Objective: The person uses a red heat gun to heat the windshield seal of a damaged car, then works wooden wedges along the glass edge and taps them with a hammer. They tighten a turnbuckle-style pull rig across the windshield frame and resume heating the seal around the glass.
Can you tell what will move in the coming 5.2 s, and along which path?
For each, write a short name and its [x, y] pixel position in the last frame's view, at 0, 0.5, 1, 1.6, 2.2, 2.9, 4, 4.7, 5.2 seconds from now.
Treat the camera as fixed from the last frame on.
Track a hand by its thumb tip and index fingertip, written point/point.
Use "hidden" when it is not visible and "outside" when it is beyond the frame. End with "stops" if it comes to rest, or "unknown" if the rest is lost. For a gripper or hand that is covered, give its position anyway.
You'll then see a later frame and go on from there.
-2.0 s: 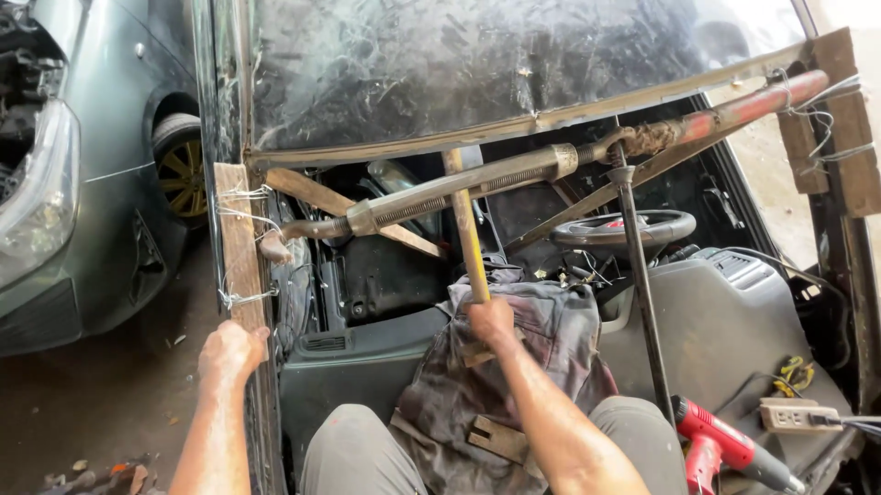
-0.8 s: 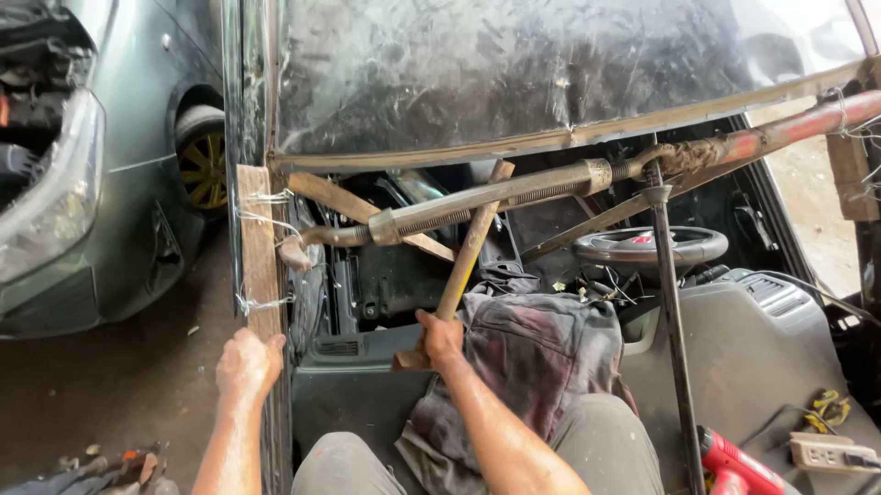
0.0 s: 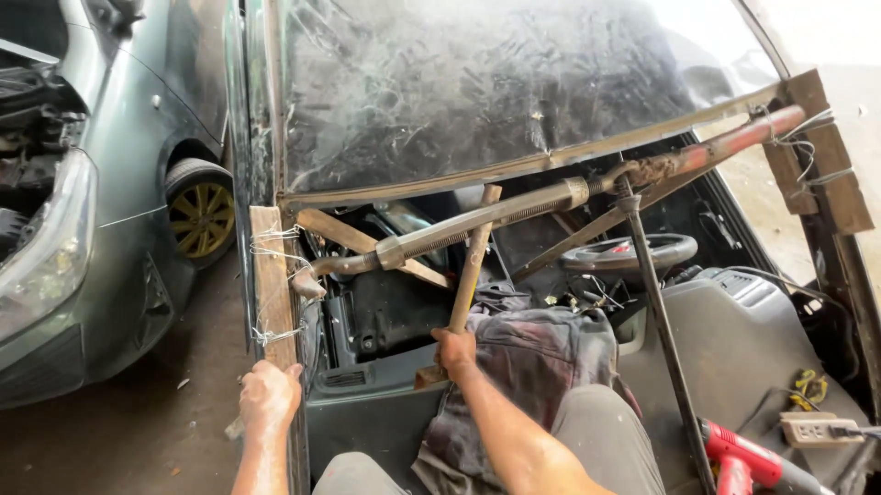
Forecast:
hammer with yellow-marked handle: [467, 286] [472, 273] [465, 286] [467, 274] [455, 318] [491, 360] [465, 390] [346, 14] [242, 75]
left hand: [299, 366]/[264, 375] [305, 359]/[274, 370] [306, 365]/[270, 376] [306, 366]/[274, 377] [313, 353]/[278, 360] [317, 364]/[290, 370] [482, 391]/[528, 417] [399, 386]/[429, 447] outside
right hand: [432, 327]/[437, 334] [437, 322]/[440, 332] [425, 321]/[430, 330] [428, 312]/[431, 319] [415, 354]/[417, 359] [498, 422]/[499, 411] outside/[539, 411] [378, 2]/outside [241, 77]/[275, 78]

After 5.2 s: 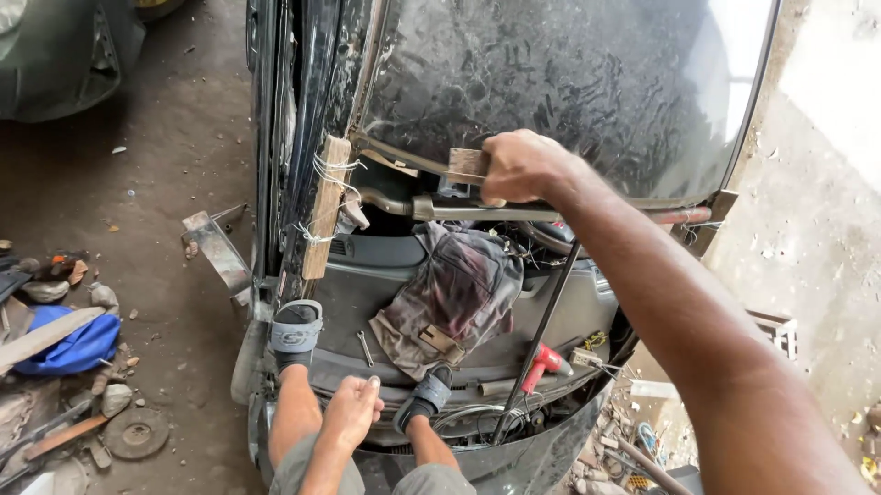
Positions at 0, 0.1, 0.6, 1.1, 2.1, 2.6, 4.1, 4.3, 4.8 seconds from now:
hammer with yellow-marked handle: [476, 175] [465, 174] [494, 159] [456, 158] [456, 155] [481, 153] [463, 183] [465, 181] [476, 186]
left hand: [376, 379]/[373, 394] [378, 376]/[374, 389] [360, 336]/[355, 345] [448, 172]/[412, 142] [444, 158]/[425, 141] [477, 154]/[459, 143] [404, 158]/[402, 162] [408, 153]/[405, 158] [424, 156]/[424, 159]
right hand: [489, 199]/[490, 179] [479, 193]/[479, 178] [495, 168]/[483, 154] [448, 141]/[430, 125] [444, 139]/[437, 106] [475, 133]/[479, 89] [394, 126]/[394, 159] [403, 128]/[395, 150] [419, 137]/[412, 137]

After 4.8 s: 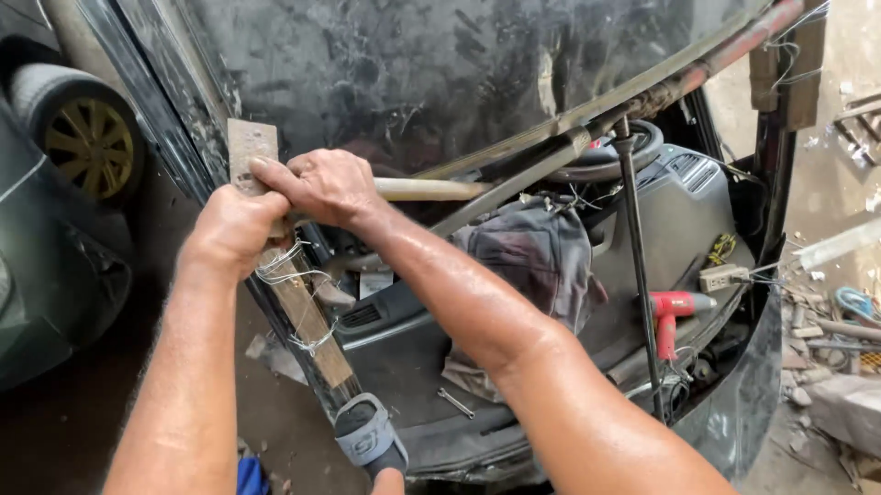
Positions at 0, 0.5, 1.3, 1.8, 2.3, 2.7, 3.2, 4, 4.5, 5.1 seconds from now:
hammer with yellow-marked handle: [379, 188] [403, 168] [468, 114] [528, 117] [498, 134] hidden hidden [553, 275] [537, 273] [528, 285]
large steel turnbuckle: [498, 190] [478, 191] [476, 164] [489, 158] [450, 172] [436, 189] [390, 220] [423, 193] [426, 185] [418, 190]
left hand: [288, 197]/[294, 198] [303, 157]/[299, 166] [420, 52]/[403, 61] [514, 78]/[502, 46] [510, 90]/[507, 78] [555, 165]/[527, 141] [533, 212]/[526, 185] [576, 329]/[564, 297] [573, 347]/[533, 296] [555, 353]/[530, 319]
right hand: [263, 184]/[269, 179] [279, 125]/[279, 137] [439, 8]/[408, 35] [550, 33]/[521, 48] unknown

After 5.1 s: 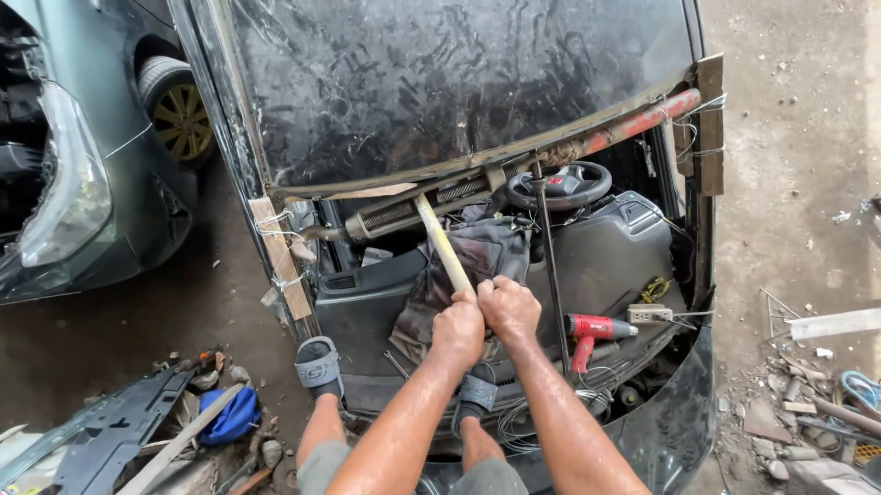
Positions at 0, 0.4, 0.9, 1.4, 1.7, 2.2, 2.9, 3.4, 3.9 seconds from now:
hammer with yellow-marked handle: [453, 265] [457, 264] [459, 267] [450, 255] [450, 262] [439, 268] [434, 263] [448, 271] [444, 269]
large steel turnbuckle: [425, 202] [428, 192] [432, 192] [424, 172] [421, 175] [411, 185] [403, 176] [417, 185] [404, 187]
left hand: [472, 328]/[454, 295] [489, 349]/[464, 307] [496, 350]/[464, 313] [490, 356]/[462, 320] [480, 343]/[460, 315] [481, 360]/[453, 328] [470, 349]/[452, 331] [491, 351]/[465, 335] [491, 345]/[471, 334]
right hand: [490, 280]/[493, 291] [495, 294]/[501, 301] [497, 293]/[501, 303] [494, 301]/[499, 310] [490, 299]/[496, 307] [476, 311]/[477, 314] [479, 312]/[480, 317] [467, 319]/[483, 322] [459, 313]/[479, 322]

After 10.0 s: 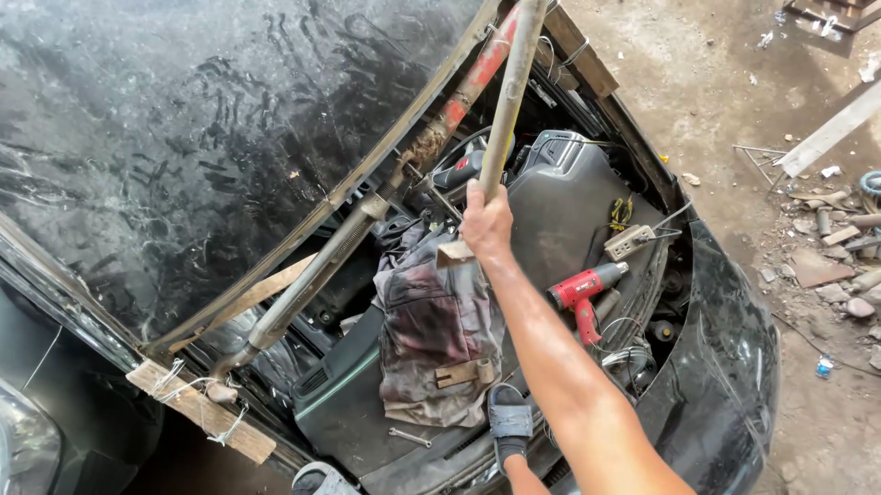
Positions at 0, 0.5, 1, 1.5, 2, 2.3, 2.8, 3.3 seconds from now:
hammer with yellow-marked handle: [497, 148] [474, 155] [474, 225] [455, 404] [474, 327] [550, 272] [529, 272] [499, 244]
right hand: [467, 177]/[473, 192] [467, 176]/[470, 194] [461, 258]/[457, 264] [478, 395]/[494, 374] [519, 415]/[525, 402] [547, 350]/[554, 347] [531, 346]/[541, 352] [506, 310]/[514, 313]

